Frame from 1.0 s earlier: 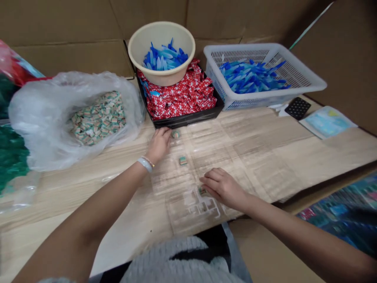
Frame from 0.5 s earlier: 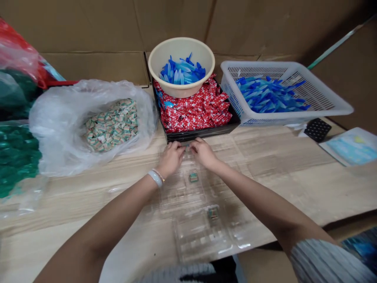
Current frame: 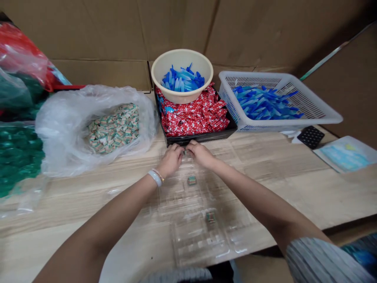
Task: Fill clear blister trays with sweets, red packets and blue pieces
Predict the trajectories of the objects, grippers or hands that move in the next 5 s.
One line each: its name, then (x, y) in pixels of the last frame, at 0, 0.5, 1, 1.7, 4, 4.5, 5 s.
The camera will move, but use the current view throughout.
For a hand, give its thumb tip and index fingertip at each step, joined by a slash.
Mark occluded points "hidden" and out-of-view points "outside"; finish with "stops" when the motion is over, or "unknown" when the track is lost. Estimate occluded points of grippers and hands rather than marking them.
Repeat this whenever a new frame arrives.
left hand: (181, 155)/(185, 153) (133, 147)/(137, 146) (74, 126)/(80, 123) (87, 130)/(91, 128) (91, 154)/(94, 152) (91, 156)/(96, 153) (94, 154)/(99, 152)
right hand: (188, 151)/(185, 153) (161, 144)/(160, 147) (101, 122)/(101, 124) (92, 124)/(96, 124) (98, 143)/(100, 146) (100, 147)/(98, 150) (100, 145)/(99, 147)

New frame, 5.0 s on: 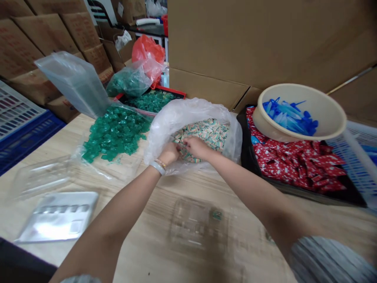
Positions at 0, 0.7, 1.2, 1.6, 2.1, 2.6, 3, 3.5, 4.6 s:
left hand: (178, 153)/(180, 153) (178, 153)/(180, 154) (178, 155)/(182, 156) (174, 155)/(177, 156) (175, 159)/(179, 159) (175, 159)/(179, 159) (177, 159)/(181, 157) (187, 170)/(193, 171) (188, 170)/(194, 171)
right hand: (187, 148)/(183, 149) (186, 158)/(185, 157) (184, 153)/(180, 152) (184, 148)/(182, 148) (183, 148)/(180, 149) (180, 153)/(178, 155) (184, 149)/(181, 151) (201, 163)/(199, 164) (199, 163)/(193, 163)

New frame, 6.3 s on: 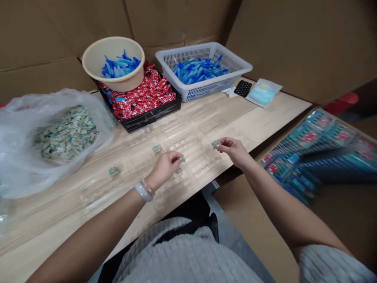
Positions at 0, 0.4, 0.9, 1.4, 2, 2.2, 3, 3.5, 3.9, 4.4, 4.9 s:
green and white wrapped sweets: (183, 160) (192, 136) (193, 134) (194, 138) (193, 138) (193, 139) (194, 135) (188, 133) stops
green and white wrapped sweets: (216, 144) (218, 145) (209, 148) (208, 147) (207, 146) (208, 147) (209, 149) (209, 149) (209, 149) (209, 149) (205, 159)
left hand: (183, 162)/(185, 161) (196, 137)/(196, 136) (196, 134)/(197, 132) (197, 137)/(198, 136) (197, 138)/(197, 136) (197, 139)/(198, 136) (196, 142)/(195, 127) (185, 136)/(189, 132) (186, 133)/(190, 131) (192, 138)/(193, 132) (207, 157)/(209, 148)
right hand: (215, 147)/(216, 145) (220, 146)/(218, 145) (214, 147)/(210, 149) (211, 147)/(208, 148) (210, 147)/(207, 148) (209, 146)/(206, 145) (198, 134)/(197, 134) (191, 132)/(190, 132) (193, 131)/(190, 133) (211, 135)/(206, 135) (215, 152)/(210, 148)

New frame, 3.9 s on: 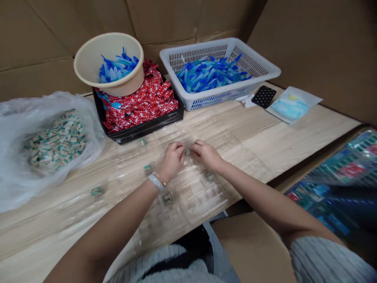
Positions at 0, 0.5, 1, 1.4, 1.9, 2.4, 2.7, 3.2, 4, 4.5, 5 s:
left hand: (184, 154)/(189, 151) (190, 162)/(192, 153) (205, 191)/(210, 178) (203, 191)/(210, 178) (40, 162)/(47, 166) (49, 174)/(57, 171) (46, 174)/(55, 173) (52, 172)/(58, 170) (53, 169)/(59, 167) (49, 171)/(57, 168) (52, 172)/(59, 170)
right hand: (193, 152)/(189, 153) (214, 164)/(207, 161) (216, 185)/(211, 177) (216, 183)/(211, 175) (58, 153)/(68, 158) (66, 163)/(69, 164) (62, 168)/(64, 168) (63, 169)/(63, 167) (58, 169)/(63, 168) (58, 168)/(59, 167) (58, 170)/(64, 170)

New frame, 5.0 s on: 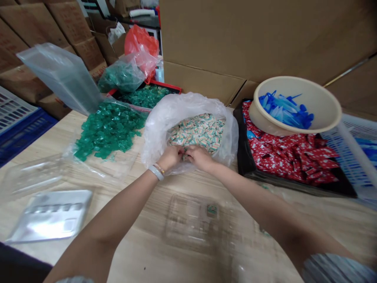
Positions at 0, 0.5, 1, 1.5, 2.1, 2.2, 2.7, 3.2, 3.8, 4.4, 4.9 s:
left hand: (182, 154)/(184, 155) (183, 157)/(186, 149) (174, 149)/(178, 149) (175, 148)/(179, 149) (184, 148)/(184, 149) (182, 148)/(183, 150) (187, 152)/(188, 153) (188, 154)/(190, 154) (186, 156)/(188, 158) (187, 158)/(186, 159) (186, 158)/(189, 156)
right hand: (186, 157)/(186, 158) (186, 156)/(183, 156) (190, 147)/(187, 144) (191, 147)/(187, 146) (192, 156)/(186, 154) (192, 156)/(186, 155) (197, 156)/(193, 155) (197, 157)/(194, 157) (193, 158)/(190, 159) (191, 158)/(189, 159) (197, 160)/(192, 159)

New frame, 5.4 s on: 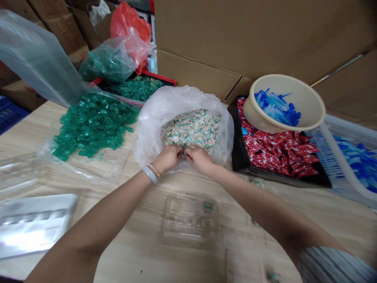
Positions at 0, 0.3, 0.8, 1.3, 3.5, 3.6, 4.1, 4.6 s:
green and white wrapped sweets: hidden hidden hidden (172, 143) hidden (271, 172) (316, 194) (320, 205)
green and white wrapped sweets: hidden hidden (185, 157) (183, 156) (249, 156) (296, 180) outside (357, 205)
left hand: (181, 156)/(184, 156) (181, 157)/(184, 156) (170, 144)/(172, 144) (169, 148)/(173, 145) unknown
right hand: (187, 156)/(184, 157) (186, 158)/(183, 155) (186, 158)/(183, 158) (185, 158)/(183, 157) (248, 159)/(242, 157) (301, 181)/(291, 178) outside (357, 207)/(345, 202)

